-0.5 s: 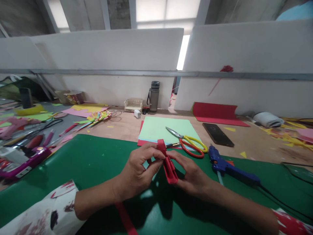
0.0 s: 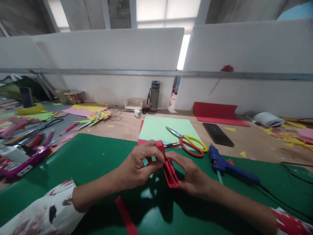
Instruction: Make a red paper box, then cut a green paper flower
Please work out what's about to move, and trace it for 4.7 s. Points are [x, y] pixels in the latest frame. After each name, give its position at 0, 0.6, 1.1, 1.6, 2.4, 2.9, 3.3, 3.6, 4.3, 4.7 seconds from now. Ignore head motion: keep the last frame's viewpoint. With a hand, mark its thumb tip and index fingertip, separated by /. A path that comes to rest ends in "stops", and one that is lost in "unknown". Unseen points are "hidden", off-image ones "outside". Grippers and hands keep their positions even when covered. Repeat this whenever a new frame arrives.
red paper box with strap handle: [169, 171] [173, 175] [169, 167] [161, 160] [149, 149] [154, 164] [156, 168] [157, 170] [156, 176] [157, 180]
yellow-handled craft knife: [172, 145] [172, 145] [172, 145] [172, 145] [171, 149] [180, 155] [186, 156] [183, 159] [179, 165] [176, 170]
left hand: [163, 162]/[165, 166] [163, 169]/[172, 171] [174, 192]/[171, 155] [169, 172]/[165, 149] [149, 157]/[158, 142] [152, 170]/[168, 155] [153, 174]/[172, 160] [156, 175]/[174, 162] [155, 202]/[170, 170] [146, 222]/[170, 176]
right hand: [167, 179]/[161, 161] [169, 180]/[162, 160] [169, 174]/[166, 155] [168, 176]/[164, 153] [180, 149]/[174, 150] [196, 150]/[185, 149] [199, 151]/[191, 155] [195, 154]/[188, 156] [195, 161]/[184, 163] [188, 163]/[180, 170]

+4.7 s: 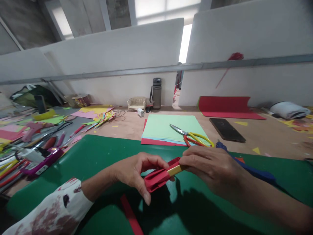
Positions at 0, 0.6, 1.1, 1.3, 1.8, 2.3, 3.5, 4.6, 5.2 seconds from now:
red paper box with strap handle: [156, 180] [156, 175] [159, 174] [159, 177] [160, 178] [159, 174] [159, 176] [158, 179] [158, 178]
left hand: [145, 220]/[170, 176] [144, 219]/[168, 172] [151, 191]/[169, 170] [149, 200]/[169, 171] [155, 194]/[172, 177] [154, 188]/[171, 173] [155, 191]/[170, 171] [156, 205]/[170, 178] [157, 201]/[172, 180]
right hand: [189, 162]/[181, 169] [185, 161]/[184, 169] [185, 159]/[185, 167] [184, 160]/[184, 167] [182, 165]/[179, 173] [179, 165]/[181, 172] [178, 171]/[179, 176] [185, 162]/[179, 168] [182, 164]/[177, 170]

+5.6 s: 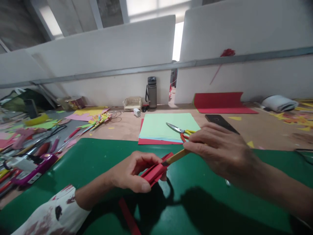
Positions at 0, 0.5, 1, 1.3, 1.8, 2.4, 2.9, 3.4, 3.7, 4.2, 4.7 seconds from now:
red paper box with strap handle: [154, 174] [156, 165] stops
yellow-handled craft knife: [182, 153] [184, 184] [180, 191] [177, 197] [175, 204] [184, 206] [180, 200] [177, 203] [176, 199] [175, 187] [173, 198]
left hand: [151, 192]/[165, 170] [162, 187]/[162, 155] [163, 189]/[164, 157] [163, 188]/[165, 158] [163, 186]/[164, 156] [162, 189]/[164, 153] [165, 181]/[168, 163] [167, 176]/[166, 165] [167, 176]/[167, 166] [165, 174]/[166, 166] [165, 173]/[166, 165]
right hand: [197, 144]/[186, 148] [179, 176]/[162, 162] [181, 177]/[160, 165] [179, 179]/[159, 167] [177, 182]/[158, 170] [175, 187]/[159, 172] [181, 188]/[155, 172] [178, 193]/[153, 174] [177, 196]/[149, 177] [182, 177]/[157, 161] [181, 185]/[155, 167]

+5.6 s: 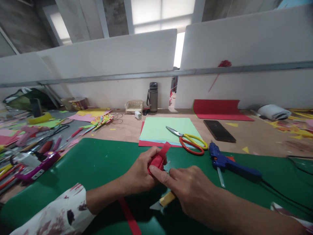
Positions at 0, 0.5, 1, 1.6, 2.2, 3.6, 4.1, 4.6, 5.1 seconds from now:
red paper box with strap handle: [157, 163] [154, 163] [152, 161] [145, 154] [155, 157] [160, 165] [159, 165] [156, 164] [157, 167]
yellow-handled craft knife: [168, 198] [168, 183] [175, 175] [186, 151] [191, 157] [186, 162] [184, 160] [182, 164] [182, 155]
left hand: [165, 173]/[166, 164] [165, 168]/[163, 163] [164, 168]/[162, 157] [131, 130]/[145, 133] [146, 139]/[158, 144] [173, 193]/[167, 152] [167, 186]/[164, 152] [167, 184]/[159, 159] [166, 185]/[160, 154]
right hand: [180, 187]/[151, 170] [181, 181]/[155, 158] [177, 170]/[158, 152] [167, 156]/[167, 153] [171, 162]/[166, 160] [170, 164]/[173, 170] [169, 163]/[169, 164] [168, 167]/[165, 167] [167, 163]/[168, 171]

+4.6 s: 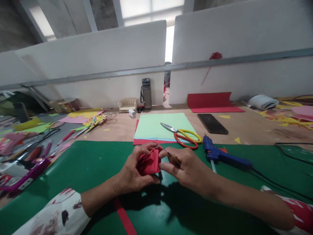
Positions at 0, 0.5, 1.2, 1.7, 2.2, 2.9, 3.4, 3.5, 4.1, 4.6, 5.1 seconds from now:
red paper box with strap handle: [149, 163] [150, 165] [153, 166] [154, 161] [155, 163] [156, 168] [154, 166] [154, 165] [151, 163] stops
yellow-handled craft knife: [175, 161] [174, 151] [174, 151] [177, 152] [175, 158] [172, 149] [164, 152] [163, 148] [154, 151] [154, 148] [153, 148]
left hand: [161, 181]/[151, 157] [160, 183]/[153, 152] [161, 183]/[157, 160] [159, 177]/[153, 160] [160, 175]/[160, 152] [161, 186]/[163, 157] [159, 183]/[161, 156] [160, 181]/[159, 154] [157, 172]/[156, 154] [158, 171]/[156, 155] [159, 172]/[158, 153]
right hand: [161, 164]/[158, 165] [160, 160]/[161, 168] [162, 164]/[166, 168] [164, 163]/[167, 169] [164, 165]/[170, 171] [169, 165]/[161, 166] [168, 168]/[164, 172] [166, 165]/[163, 169] [159, 167]/[156, 171] [163, 165]/[157, 168] [168, 162]/[166, 166]

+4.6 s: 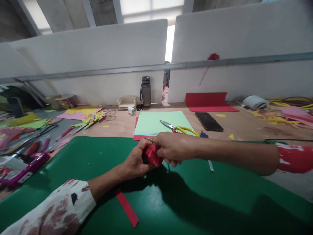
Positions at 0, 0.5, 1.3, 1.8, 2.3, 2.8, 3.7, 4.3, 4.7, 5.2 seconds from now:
red paper box with strap handle: [153, 155] [154, 155] [154, 156] [154, 156] [155, 159] [156, 161] [153, 157] [154, 153] [151, 157] [153, 151]
yellow-handled craft knife: [155, 142] [155, 142] [157, 147] [157, 146] [159, 151] [157, 151] [158, 147] [176, 151] [170, 155] [175, 149]
left hand: [159, 164]/[157, 149] [160, 164]/[159, 147] [161, 166]/[161, 149] [160, 167]/[161, 147] [161, 168]/[163, 151] [162, 169]/[164, 154] [158, 160]/[160, 154] [158, 162]/[158, 163] [155, 168]/[162, 169] [156, 162]/[163, 164]
right hand: [164, 157]/[158, 160] [168, 154]/[166, 158] [165, 163]/[162, 164] [164, 162]/[162, 163] [164, 166]/[164, 168] [167, 169]/[163, 169] [166, 158]/[163, 163] [168, 156]/[179, 161] [169, 162]/[172, 166] [166, 151]/[172, 160]

